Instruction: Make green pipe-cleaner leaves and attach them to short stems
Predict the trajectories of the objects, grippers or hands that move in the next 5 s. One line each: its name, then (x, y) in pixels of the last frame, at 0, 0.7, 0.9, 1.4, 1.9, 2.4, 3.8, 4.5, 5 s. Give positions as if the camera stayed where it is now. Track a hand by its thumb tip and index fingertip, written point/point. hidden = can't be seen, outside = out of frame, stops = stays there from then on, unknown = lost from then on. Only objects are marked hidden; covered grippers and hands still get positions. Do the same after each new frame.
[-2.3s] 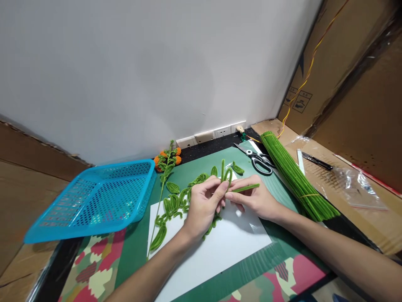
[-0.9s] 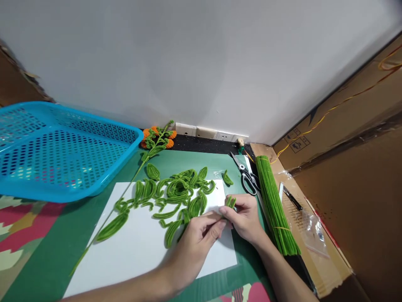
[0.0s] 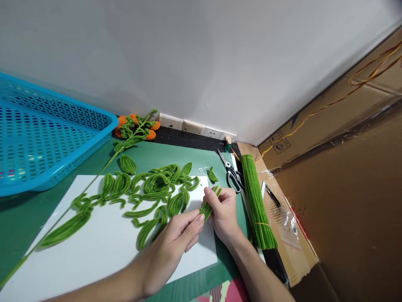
folded green pipe-cleaner leaf: (208, 206) (208, 208) (214, 206) (208, 215) (210, 211) (191, 195) (197, 199) (197, 201) (193, 202)
left hand: (205, 216)/(194, 239) (207, 225)/(187, 245) (210, 224)/(189, 243) (203, 232)/(194, 254) (210, 220)/(193, 245) (192, 200)/(192, 220) (201, 206)/(197, 207) (201, 205)/(197, 213) (195, 201)/(193, 206)
right hand: (205, 188)/(209, 212) (207, 189)/(211, 216) (211, 186)/(215, 213) (204, 198)/(218, 220) (207, 195)/(214, 222) (202, 196)/(201, 192) (207, 197)/(208, 188) (200, 197)/(200, 192) (200, 203)/(198, 199)

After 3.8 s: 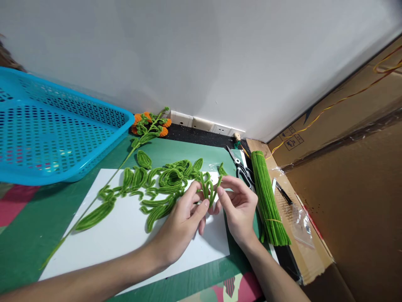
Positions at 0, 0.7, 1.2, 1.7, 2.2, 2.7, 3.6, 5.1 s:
folded green pipe-cleaner leaf: (209, 191) (209, 193) (206, 194) (207, 196) (205, 197) (205, 199) stops
left hand: (213, 198)/(209, 200) (213, 197)/(209, 205) (208, 193)/(205, 198) (213, 196)/(209, 204) (212, 194)/(205, 205) (214, 199)/(208, 207) (214, 198)/(208, 209) (217, 201)/(219, 208)
right hand: (219, 189)/(219, 181) (212, 190)/(212, 185) (212, 195)/(209, 191) (213, 194)/(212, 183) (209, 195)/(207, 190) (210, 195)/(210, 196) (213, 191)/(211, 193) (217, 190)/(212, 188)

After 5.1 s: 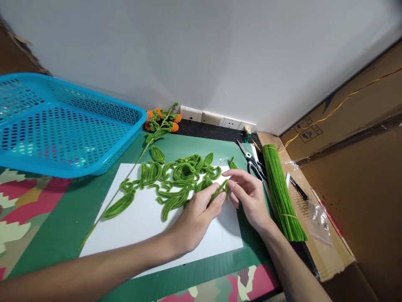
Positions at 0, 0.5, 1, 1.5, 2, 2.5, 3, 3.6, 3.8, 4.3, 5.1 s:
folded green pipe-cleaner leaf: (219, 191) (216, 190) (214, 189) (212, 193) (212, 194) (208, 196) (217, 202) (218, 205) (218, 206) (218, 207) (220, 211)
left hand: (229, 193)/(231, 200) (222, 189)/(218, 201) (221, 185)/(217, 198) (221, 188)/(218, 198) (223, 190)/(220, 193) (222, 190)/(221, 195) (234, 203)/(228, 206) (239, 209)/(232, 210) (239, 211)/(231, 210) (239, 212)/(232, 212) (240, 217)/(236, 215)
right hand: (228, 182)/(223, 180) (224, 186)/(218, 178) (224, 188)/(221, 185) (225, 194)/(227, 200) (228, 191)/(224, 194) (230, 194)/(224, 196) (235, 213)/(231, 208) (245, 220)/(232, 211) (244, 220)/(231, 212) (240, 217)/(233, 210) (239, 216)/(236, 216)

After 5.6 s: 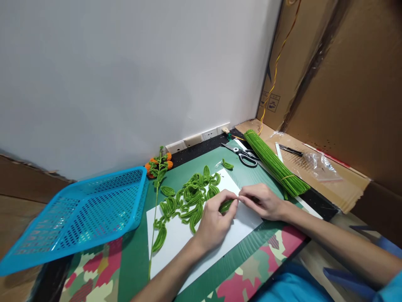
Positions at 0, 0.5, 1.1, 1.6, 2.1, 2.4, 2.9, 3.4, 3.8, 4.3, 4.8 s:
folded green pipe-cleaner leaf: (227, 206) (227, 201) (228, 210) (231, 207) (232, 204) (235, 210) (237, 209) (235, 212) (239, 212) (240, 207) (241, 200)
left hand: (238, 201)/(240, 202) (238, 195)/(236, 201) (241, 201)/(236, 209) (237, 208)/(240, 216) (251, 204)/(247, 211) (250, 211)/(248, 215) (250, 209)/(252, 210) (252, 213)/(254, 218) (245, 214)/(246, 221) (244, 196)/(248, 210) (243, 197)/(246, 209)
right hand: (241, 198)/(242, 205) (238, 192)/(244, 201) (243, 204)/(241, 209) (239, 195)/(247, 208) (256, 206)/(249, 212) (257, 210)/(252, 216) (253, 206)/(254, 219) (258, 213)/(254, 222) (246, 205)/(253, 218) (245, 189)/(252, 202) (244, 191)/(251, 203)

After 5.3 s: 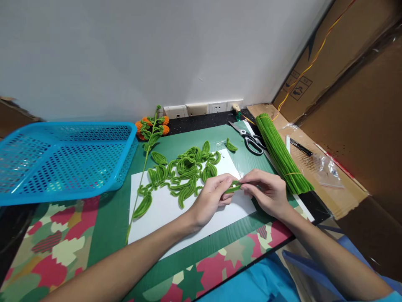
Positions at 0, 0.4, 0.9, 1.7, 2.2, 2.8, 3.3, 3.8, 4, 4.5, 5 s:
folded green pipe-cleaner leaf: (233, 186) (233, 183) (228, 177) (227, 178) (227, 178) (229, 177) stops
left hand: (236, 176)/(237, 191) (233, 174)/(238, 187) (235, 174)/(234, 177) (233, 173)/(229, 181) (231, 172)/(231, 180) (221, 168)/(230, 175) (220, 167)/(232, 175) (240, 178)/(235, 184) (240, 179)/(235, 182) (238, 178)/(236, 180) (229, 174)/(235, 176)
right hand: (243, 185)/(239, 184) (246, 182)/(243, 183) (244, 184)/(241, 179) (241, 190)/(239, 180) (241, 189)/(238, 189) (242, 186)/(240, 185) (242, 186)/(240, 190) (242, 187)/(241, 194) (241, 189)/(240, 194) (241, 189)/(239, 192) (245, 185)/(240, 187)

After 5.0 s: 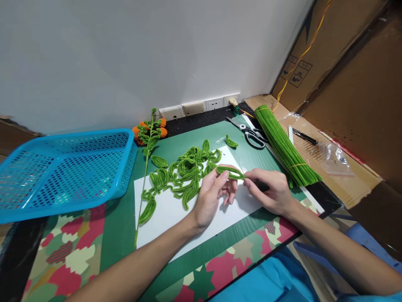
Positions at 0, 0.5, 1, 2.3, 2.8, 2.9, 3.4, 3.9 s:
folded green pipe-cleaner leaf: (230, 172) (234, 178) (233, 177) (233, 176) (235, 176) (235, 177) (241, 182) (243, 187)
left hand: (230, 171)/(237, 173) (237, 175)/(236, 179) (223, 168)/(234, 176) (222, 168)/(234, 176) (226, 169)/(235, 179) (227, 169)/(236, 179) (240, 177)/(237, 187) (245, 182)/(242, 195)
right hand: (247, 182)/(243, 184) (252, 180)/(247, 183) (251, 180)/(248, 184) (251, 178)/(248, 182) (252, 176)/(245, 175) (252, 176)/(245, 175) (249, 182)/(248, 183) (247, 181)/(250, 189)

